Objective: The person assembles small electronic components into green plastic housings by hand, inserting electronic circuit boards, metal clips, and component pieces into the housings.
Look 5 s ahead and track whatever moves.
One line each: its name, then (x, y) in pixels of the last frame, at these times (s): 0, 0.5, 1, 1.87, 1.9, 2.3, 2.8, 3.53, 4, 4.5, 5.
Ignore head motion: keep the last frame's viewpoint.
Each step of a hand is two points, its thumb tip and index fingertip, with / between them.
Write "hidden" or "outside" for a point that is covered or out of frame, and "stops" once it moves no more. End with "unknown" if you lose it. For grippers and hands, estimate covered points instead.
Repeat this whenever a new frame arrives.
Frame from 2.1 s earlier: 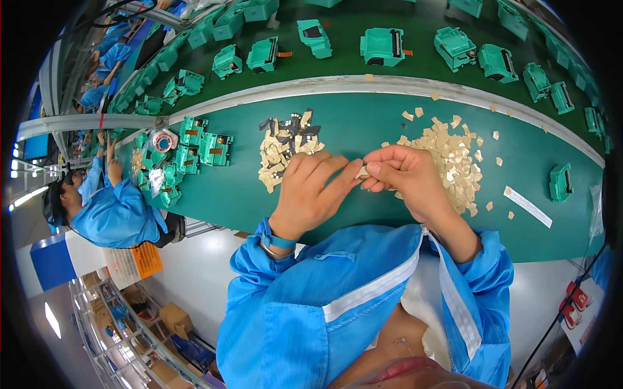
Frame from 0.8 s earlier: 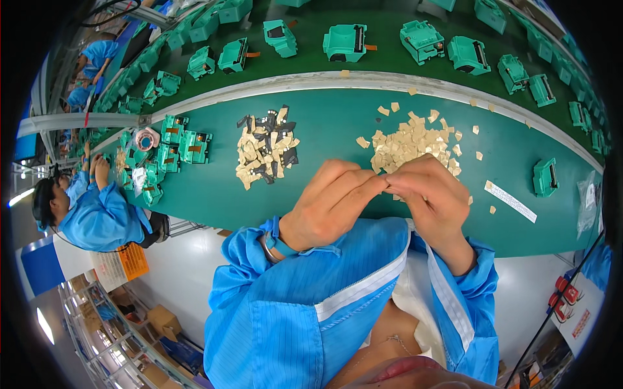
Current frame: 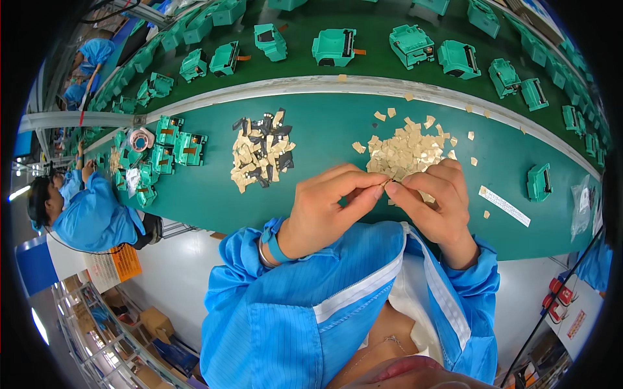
green plastic housing: (411, 45) (411, 45) (411, 45) (362, 140) (364, 145) (382, 157) (364, 140) (369, 141) (364, 140) (389, 135) (400, 138)
black adhesive flex circuit: (390, 182) (386, 188) (385, 176) (329, 81) (331, 86) (375, 121) (430, 173) (417, 167) (399, 178) (400, 167) (385, 172)
left hand: (374, 190)/(381, 177) (374, 183)/(383, 184) (373, 167)/(381, 167) (349, 144)/(343, 110) (349, 140)/(349, 111) (360, 164)/(378, 151) (373, 190)/(348, 134) (380, 199)/(345, 135) (361, 189)/(347, 145) (353, 187)/(352, 140) (343, 186)/(361, 143)
right hand: (398, 197)/(395, 184) (396, 196)/(397, 184) (397, 188)/(396, 176) (392, 146)/(363, 55) (392, 166)/(357, 70) (398, 206)/(401, 95) (417, 179)/(428, 168) (406, 175)/(418, 162) (404, 188)/(416, 146) (407, 169)/(419, 167) (401, 170)/(413, 167)

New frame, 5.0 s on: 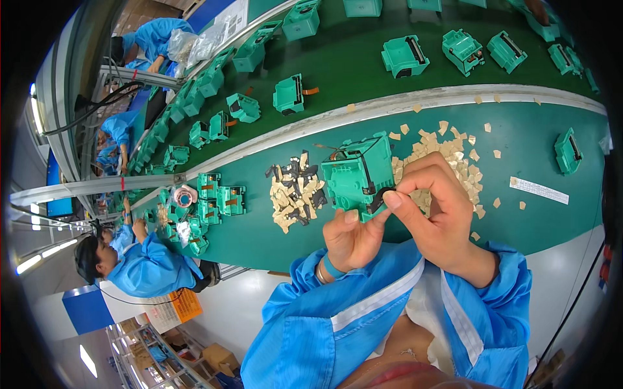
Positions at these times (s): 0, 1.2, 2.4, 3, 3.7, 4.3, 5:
green plastic housing: (358, 177) (320, 74) (273, 89) stops
black adhesive flex circuit: hidden hidden (348, 193) (390, 184) (414, 184) (413, 180) (417, 187)
left hand: (345, 221)/(354, 176) (344, 91)/(300, 73) (336, 193)/(334, 169) (380, 190)/(384, 178) (402, 190)/(405, 177) (396, 186)/(399, 170) (406, 192)/(414, 187)
right hand: (391, 196)/(402, 190) (433, 165)/(434, 146) (356, 195)/(353, 182) (393, 187)/(393, 172) (418, 193)/(421, 175) (434, 196)/(436, 185) (431, 195)/(424, 183)

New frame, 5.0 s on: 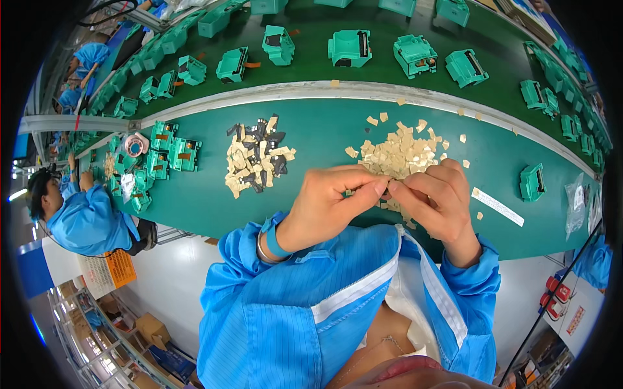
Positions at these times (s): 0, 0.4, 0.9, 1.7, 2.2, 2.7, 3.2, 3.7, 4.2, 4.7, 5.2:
green plastic housing: (349, 48) (349, 48) (349, 48) (349, 25) (365, 147) (360, 152) (362, 156) (357, 148) (394, 154) (385, 154) (393, 157)
black adhesive flex circuit: (388, 184) (383, 193) (449, 179) (431, 178) (433, 175) (419, 173) (418, 173) (401, 159) (408, 172) (396, 183) (379, 185)
left hand: (377, 186)/(384, 183) (377, 182)/(384, 185) (396, 153)/(384, 142) (347, 41)/(320, 17) (292, 138)/(381, 132) (285, 153)/(368, 139) (283, 169)/(367, 140) (297, 149)/(366, 127) (314, 174)/(377, 131) (340, 171)/(375, 155) (333, 163)/(382, 166)
right hand: (401, 195)/(399, 182) (398, 198)/(396, 187) (446, 183)/(461, 182) (430, 183)/(443, 178) (421, 183)/(433, 169) (408, 180)/(419, 168) (405, 181)/(419, 170) (399, 194)/(409, 153) (399, 184)/(413, 157) (407, 186)/(418, 177) (399, 184)/(410, 182)

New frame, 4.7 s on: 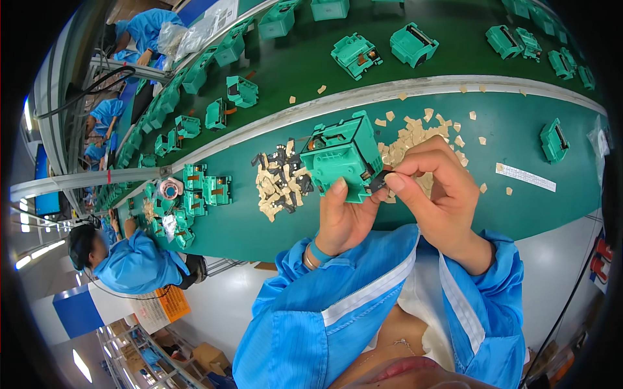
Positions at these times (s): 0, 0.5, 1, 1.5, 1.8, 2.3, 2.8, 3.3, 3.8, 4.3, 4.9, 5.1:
green plastic housing: (342, 159) (353, 160) (356, 160) (355, 158) (356, 160) (270, 73) (243, 86) stops
black adhesive flex circuit: hidden hidden hidden hidden hidden (368, 187) (384, 187) (401, 188) (414, 195) (417, 184) (416, 185) (416, 189)
left hand: (331, 180)/(364, 159) (326, 175)/(374, 167) (332, 175)/(377, 166) (323, 179)/(377, 161) (318, 186)/(381, 159) (280, 77)/(260, 82) (345, 169)/(327, 141) (386, 190)/(392, 173) (404, 196)/(407, 186) (401, 189)/(404, 175) (405, 187)/(416, 189) (406, 186)/(416, 189)
right hand: (391, 181)/(398, 170) (384, 181)/(394, 176) (387, 181)/(397, 177) (401, 158)/(411, 131) (381, 178)/(380, 178) (375, 191)/(373, 181) (388, 192)/(385, 181) (408, 191)/(405, 184) (416, 195)/(413, 184) (434, 193)/(437, 181) (426, 196)/(425, 183) (427, 197)/(425, 182)

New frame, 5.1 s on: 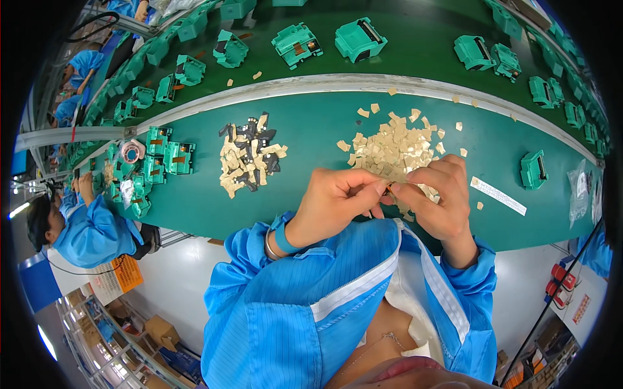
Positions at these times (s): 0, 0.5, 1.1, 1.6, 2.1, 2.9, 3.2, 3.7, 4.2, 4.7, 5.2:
green plastic housing: (360, 40) (360, 40) (338, 43) (358, 137) (331, 154) (323, 160) (325, 160) (322, 157) (310, 150) (322, 150) (333, 149)
black adhesive flex circuit: (388, 189) (383, 177) outside (444, 103) (404, 195) (393, 184) (392, 185) (374, 179) (350, 193) (346, 188) (343, 187)
left hand: (379, 184)/(388, 188) (370, 176)/(377, 179) (340, 155)/(323, 114) (326, 132)/(345, 110) (348, 196)/(340, 145) (357, 203)/(316, 143) (357, 203)/(316, 143) (344, 201)/(324, 147) (321, 196)/(317, 143) unknown
right hand: (398, 198)/(401, 185) (400, 189)/(397, 179) (345, 58)/(379, 2) (440, 135)/(452, 100) (409, 202)/(424, 189) (377, 193)/(393, 181) (376, 192)/(392, 183) (371, 197)/(380, 176) (362, 197)/(382, 180) (361, 183)/(375, 179) (360, 180)/(375, 179)

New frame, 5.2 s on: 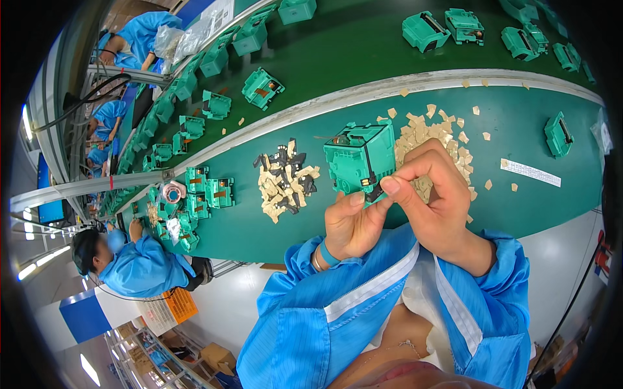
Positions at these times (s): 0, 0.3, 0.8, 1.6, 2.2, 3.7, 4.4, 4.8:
green plastic housing: (360, 160) (361, 161) (360, 148) (298, 57) stops
black adhesive flex circuit: (375, 193) (374, 193) (381, 168) hidden hidden hidden hidden hidden
black adhesive flex circuit: hidden hidden hidden hidden (287, 170) (404, 179) (419, 175) (416, 166)
left hand: (355, 199)/(363, 158) (354, 203)/(364, 161) (349, 182)/(355, 145) (304, 172)/(297, 166) (287, 178)/(283, 172) (393, 183)/(394, 171) (408, 184)/(409, 178) (399, 174)/(401, 163)
right hand: (388, 183)/(401, 180) (386, 184)/(402, 181) (408, 145)/(417, 110) (426, 167)/(425, 156) (382, 189)/(379, 181) (407, 175)/(411, 171) (426, 183)/(423, 177) (419, 173)/(422, 151)

